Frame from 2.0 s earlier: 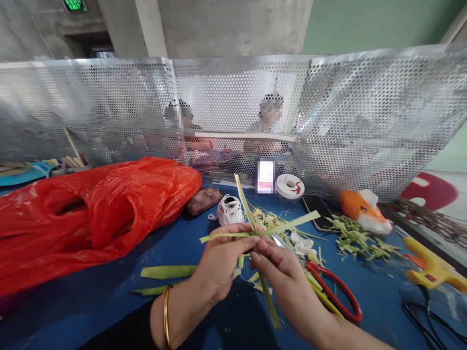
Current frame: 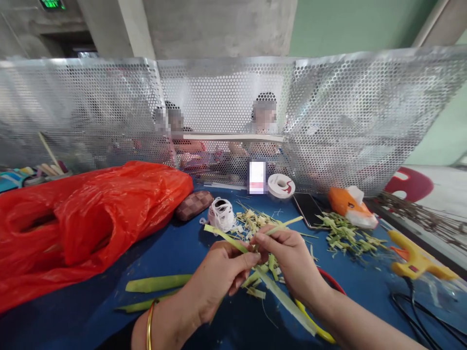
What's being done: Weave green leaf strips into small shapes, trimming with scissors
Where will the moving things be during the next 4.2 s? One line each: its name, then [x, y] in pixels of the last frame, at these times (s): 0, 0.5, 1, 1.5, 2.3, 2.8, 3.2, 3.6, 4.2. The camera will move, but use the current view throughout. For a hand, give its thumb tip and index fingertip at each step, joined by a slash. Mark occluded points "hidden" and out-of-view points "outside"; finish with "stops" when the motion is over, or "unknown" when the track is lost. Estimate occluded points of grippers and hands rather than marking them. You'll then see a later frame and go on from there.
woven green leaf strips: [252, 249] [254, 246] [260, 268] [263, 276] [266, 275] [245, 240] [244, 239] [247, 240] [256, 256]
left hand: [264, 253]/[255, 270] [259, 246]/[253, 262] [270, 262]/[278, 286] [274, 281]/[277, 296] [276, 275]/[277, 291] [247, 232]/[248, 244] [250, 238]/[244, 239] [246, 231]/[252, 239] [267, 259]/[256, 260]
right hand: [252, 234]/[253, 249] [252, 235]/[252, 246] [252, 249]/[246, 252] [248, 253]/[256, 256] [247, 246]/[253, 254] [246, 245]/[248, 255] [253, 243]/[256, 255] [254, 237]/[247, 242] [253, 239]/[256, 249]

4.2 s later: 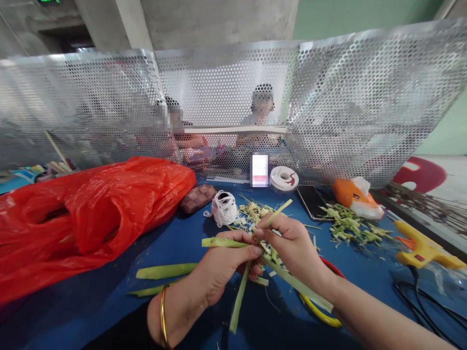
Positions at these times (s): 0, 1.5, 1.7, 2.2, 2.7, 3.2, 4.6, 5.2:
woven green leaf strips: [258, 245] [248, 227] [248, 228] [248, 224] [248, 224] [247, 229] [255, 245] [241, 219]
left hand: [269, 247]/[258, 249] [253, 228]/[249, 224] [253, 228]/[250, 224] [255, 231]/[254, 220] [253, 229]/[253, 220] [253, 231]/[250, 220] [266, 244]/[264, 249] [246, 223]/[244, 214]
right hand: [255, 229]/[258, 239] [243, 242]/[246, 255] [243, 243]/[244, 258] [246, 236]/[249, 252] [245, 238]/[250, 255] [242, 243]/[244, 262] [255, 223]/[255, 234] [252, 226]/[246, 230]

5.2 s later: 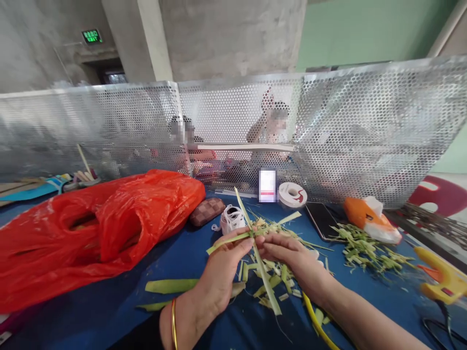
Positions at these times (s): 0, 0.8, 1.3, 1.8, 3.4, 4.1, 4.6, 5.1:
woven green leaf strips: [252, 234] [259, 241] [268, 249] [264, 261] [245, 247] [261, 255] [264, 259] [255, 254]
left hand: [257, 238]/[255, 229] [264, 245]/[263, 235] [266, 249]/[275, 252] [272, 256]/[272, 267] [249, 231]/[252, 245] [269, 245]/[272, 259] [271, 249]/[269, 257] [255, 249]/[261, 252]
right hand: [263, 242]/[257, 245] [268, 233]/[266, 242] [271, 233]/[272, 241] [269, 241]/[272, 257] [260, 289]/[248, 283] [267, 253]/[270, 254] [272, 248]/[274, 244] [290, 257]/[261, 264]

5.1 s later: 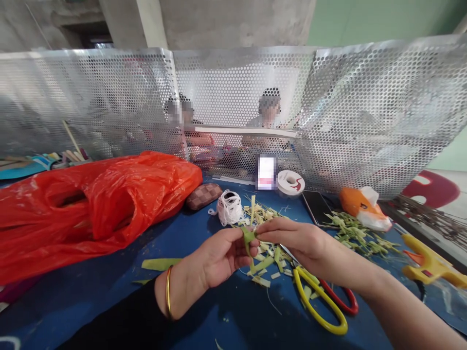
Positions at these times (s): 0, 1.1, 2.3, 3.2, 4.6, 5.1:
left hand: [250, 232]/[256, 235] [258, 229]/[262, 240] [259, 233]/[260, 230] [248, 246]/[250, 241] [243, 248]/[242, 238] [243, 247]/[241, 236]
right hand: [285, 240]/[256, 246] [260, 236]/[258, 242] [258, 235]/[264, 236] [259, 246]/[252, 239] [255, 239]/[258, 250] [256, 239]/[261, 252]

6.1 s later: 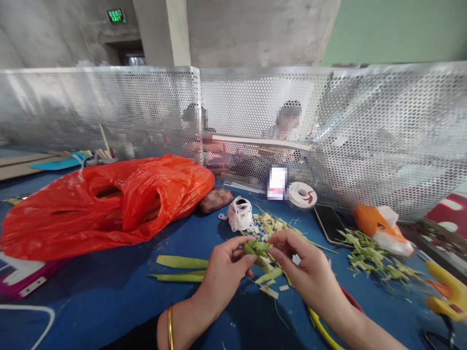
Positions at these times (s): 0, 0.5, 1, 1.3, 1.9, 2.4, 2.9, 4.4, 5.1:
woven green leaf strips: [258, 250] [257, 253] [257, 254] [257, 255] [263, 266] [263, 268] [270, 281] [271, 293] [277, 304]
left hand: [258, 256]/[259, 240] [259, 259]/[260, 241] [261, 257]/[262, 247] [262, 259]/[262, 244] [266, 275]/[274, 255] [266, 274]/[272, 253] [272, 290]/[282, 270] [285, 289]/[281, 298] [285, 313]/[289, 332]
right hand: [270, 247]/[267, 248] [267, 253]/[257, 255] [271, 249]/[263, 249] [270, 251]/[261, 257] [265, 265]/[266, 256] [265, 259]/[269, 250] [262, 252]/[268, 271] [258, 262]/[261, 271] [269, 247]/[262, 242]

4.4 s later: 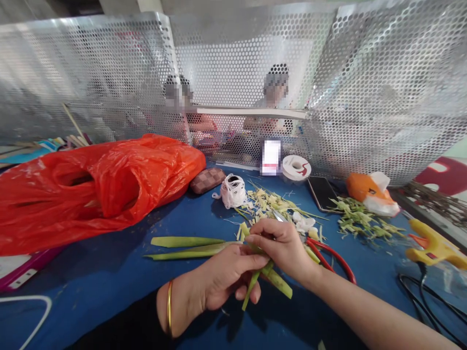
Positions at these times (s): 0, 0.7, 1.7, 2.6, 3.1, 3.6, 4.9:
woven green leaf strips: [261, 262] [268, 271] [239, 219] [239, 219] [247, 230] [242, 226] [251, 238]
left hand: [275, 257]/[271, 265] [276, 278]/[279, 294] [246, 218]/[250, 226] [244, 222]/[248, 217] [254, 237]/[251, 228] [246, 225]/[242, 220] [257, 229]/[258, 245]
right hand: [248, 236]/[252, 244] [259, 221]/[252, 217] [230, 248]/[229, 265] [234, 264]/[239, 284] [254, 228]/[259, 243] [261, 228]/[278, 245] [254, 222]/[262, 239]

